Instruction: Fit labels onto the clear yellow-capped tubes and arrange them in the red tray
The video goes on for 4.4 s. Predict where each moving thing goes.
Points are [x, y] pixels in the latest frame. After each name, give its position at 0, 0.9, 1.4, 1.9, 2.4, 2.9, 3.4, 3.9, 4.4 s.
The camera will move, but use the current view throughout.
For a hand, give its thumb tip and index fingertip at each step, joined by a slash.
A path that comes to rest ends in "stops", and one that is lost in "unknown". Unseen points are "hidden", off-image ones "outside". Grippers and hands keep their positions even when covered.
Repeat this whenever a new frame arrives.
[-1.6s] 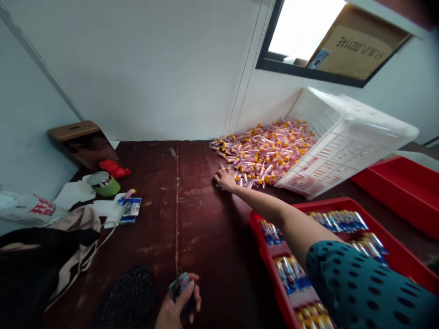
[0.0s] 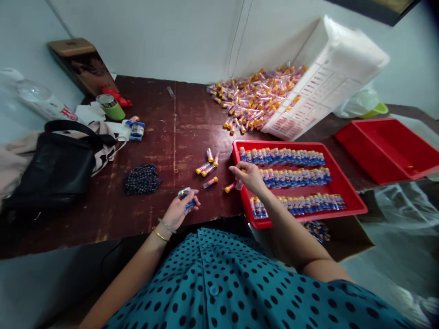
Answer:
stack of blue labels: [187, 197] [193, 183] [203, 184] [216, 183] [225, 182] [231, 182] [235, 189] [236, 181] [228, 184]
clear yellow-capped tube: [211, 182] [210, 176] [232, 166] [233, 173] [233, 183] [248, 179] [312, 201] hidden hidden
clear yellow-capped tube: [239, 182] [222, 181] [250, 175] [253, 170] [252, 187] [261, 191] [270, 196] [280, 200] [255, 172]
left hand: [197, 193]/[197, 194] [208, 182]/[203, 182] [217, 188]/[211, 188] [230, 187]/[225, 187] [238, 183]/[236, 185] [241, 181]/[241, 182] [245, 189]/[244, 191] [251, 182]/[247, 183] [241, 186]/[235, 186]
right hand: [228, 169]/[230, 174] [211, 180]/[212, 181] [239, 162]/[234, 159] [239, 168]/[237, 163] [238, 183]/[236, 181] [258, 173]/[255, 170] [310, 193]/[312, 194] [263, 187]/[261, 187] [262, 171]/[259, 168]

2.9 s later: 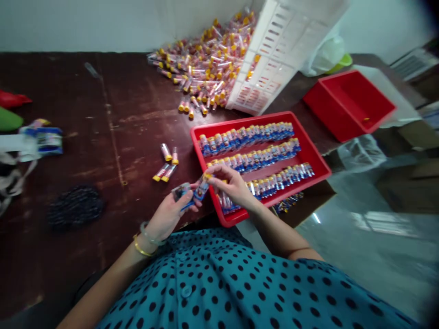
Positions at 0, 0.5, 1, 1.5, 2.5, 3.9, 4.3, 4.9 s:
stack of blue labels: [183, 195] [195, 198] [192, 191] [184, 194] [194, 194] [172, 201] [142, 206] [161, 201]
clear yellow-capped tube: [203, 186] [282, 181] hidden hidden hidden hidden hidden hidden
clear yellow-capped tube: [220, 199] [232, 200] [243, 202] [212, 173] [209, 185] hidden hidden hidden
clear yellow-capped tube: [198, 184] [198, 184] [198, 184] [198, 184] [198, 184] [198, 184] [185, 188] [189, 186]
left hand: [195, 192]/[198, 189] [206, 196]/[207, 194] [208, 189]/[207, 187] [199, 194]/[195, 194] [209, 195]/[209, 193] [187, 199]/[187, 198] [161, 200]/[160, 199] [176, 197]/[175, 200]
right hand: [213, 178]/[211, 172] [280, 174]/[282, 174] [223, 191]/[222, 189] [219, 172]/[217, 167] [215, 181]/[217, 176] [217, 175]/[213, 174] [181, 191]/[177, 187] [182, 189]/[184, 189]

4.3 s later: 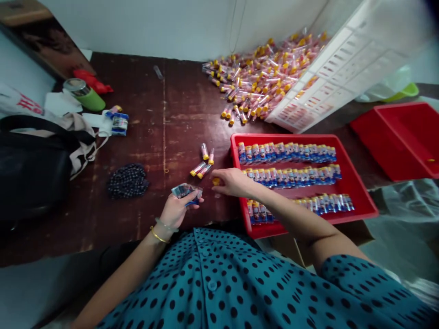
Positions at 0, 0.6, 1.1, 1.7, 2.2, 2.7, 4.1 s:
stack of blue labels: [185, 193] [201, 193] [204, 192] [222, 195] [229, 194] [228, 194] [163, 195]
clear yellow-capped tube: [217, 186] [225, 186] [230, 181] [233, 195] [238, 195] [338, 195] hidden
left hand: [202, 192]/[199, 191] [215, 193]/[211, 196] [221, 199]/[213, 196] [237, 200]/[234, 198] [243, 199]/[241, 196] [241, 202]/[240, 196] [180, 193]/[177, 191]
right hand: [216, 188]/[213, 184] [223, 186]/[224, 187] [243, 174]/[241, 169] [236, 200]/[236, 190] [244, 197]/[242, 190] [334, 185]/[338, 178] [192, 175]/[186, 172]

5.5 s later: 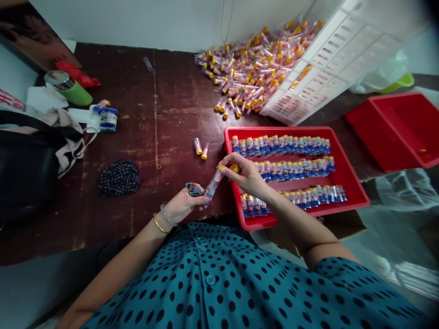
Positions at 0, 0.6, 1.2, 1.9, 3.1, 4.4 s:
stack of blue labels: [195, 191] [212, 193] [218, 191] [225, 194] [213, 190] [228, 194]
clear yellow-capped tube: [215, 180] [223, 198] [225, 199] [337, 187] hidden hidden
clear yellow-capped tube: [233, 173] [241, 194] [248, 195] hidden [252, 172] [246, 195]
left hand: [210, 199]/[202, 193] [225, 193]/[226, 194] [232, 192]/[231, 193] [238, 197]/[237, 194] [229, 195]/[222, 195] [241, 195]/[239, 199]
right hand: [222, 170]/[223, 167] [226, 192]/[227, 188] [232, 196]/[233, 193] [331, 173]/[333, 175] [249, 167]/[241, 158] [241, 197]/[245, 193]

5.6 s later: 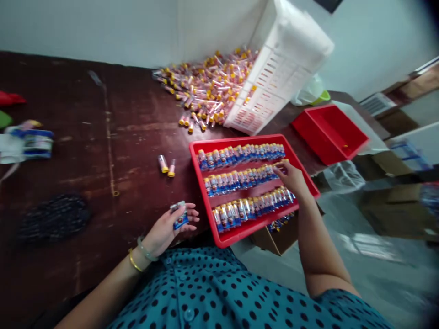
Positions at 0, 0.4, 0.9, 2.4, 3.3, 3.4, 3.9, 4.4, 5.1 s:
stack of blue labels: [179, 215] [143, 215] [122, 218] [144, 218] [142, 221] [144, 219] [144, 223] [151, 219] [169, 218]
clear yellow-capped tube: [163, 164] [160, 163] [161, 192] [167, 210] [168, 218] [170, 223] [181, 192] [168, 205] [179, 222]
clear yellow-capped tube: [171, 167] [173, 177] [175, 193] [189, 205] [190, 210] [192, 213] [206, 190] [194, 195] [199, 221]
left hand: [188, 207]/[194, 208] [154, 208]/[160, 205] [135, 210]/[140, 209] [161, 214]/[158, 215] [160, 215]/[159, 218] [161, 216]/[162, 218] [161, 223]/[152, 221] [169, 220]/[166, 215] [186, 215]/[188, 209]
right hand: [270, 171]/[270, 170] [160, 175]/[152, 173] [159, 197]/[153, 195] [168, 201]/[168, 197] [168, 210]/[169, 207] [168, 213]/[168, 213] [185, 175]/[182, 172] [175, 190]/[181, 184] [185, 216]/[185, 211]

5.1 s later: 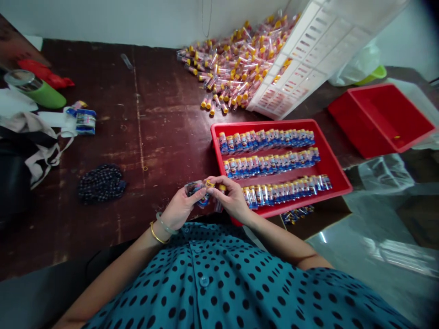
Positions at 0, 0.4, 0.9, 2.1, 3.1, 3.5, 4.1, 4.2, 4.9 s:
stack of blue labels: [195, 190] [206, 190] [206, 190] [199, 193] [207, 193] [208, 194] [212, 193] [213, 193] [208, 196]
clear yellow-capped tube: [206, 192] [308, 150] [334, 178] [331, 182] [331, 182] [331, 182] [331, 182] [331, 182] hidden
clear yellow-capped tube: [220, 197] hidden hidden [230, 177] [223, 186] [223, 192] [224, 195] [225, 194] [333, 178]
left hand: [210, 189]/[211, 185] [215, 186]/[217, 188] [222, 194]/[220, 192] [217, 201]/[209, 199] [224, 196]/[221, 194] [223, 198]/[222, 194] [228, 198]/[224, 193] [229, 198]/[225, 194] [219, 193]/[219, 194]
right hand: [209, 190]/[209, 186] [307, 147]/[307, 142] [328, 168]/[327, 170] [237, 171]/[233, 167] [226, 184]/[229, 181] [228, 191]/[226, 191] [226, 194]/[227, 192] [228, 193]/[229, 191] [330, 167]/[334, 161]

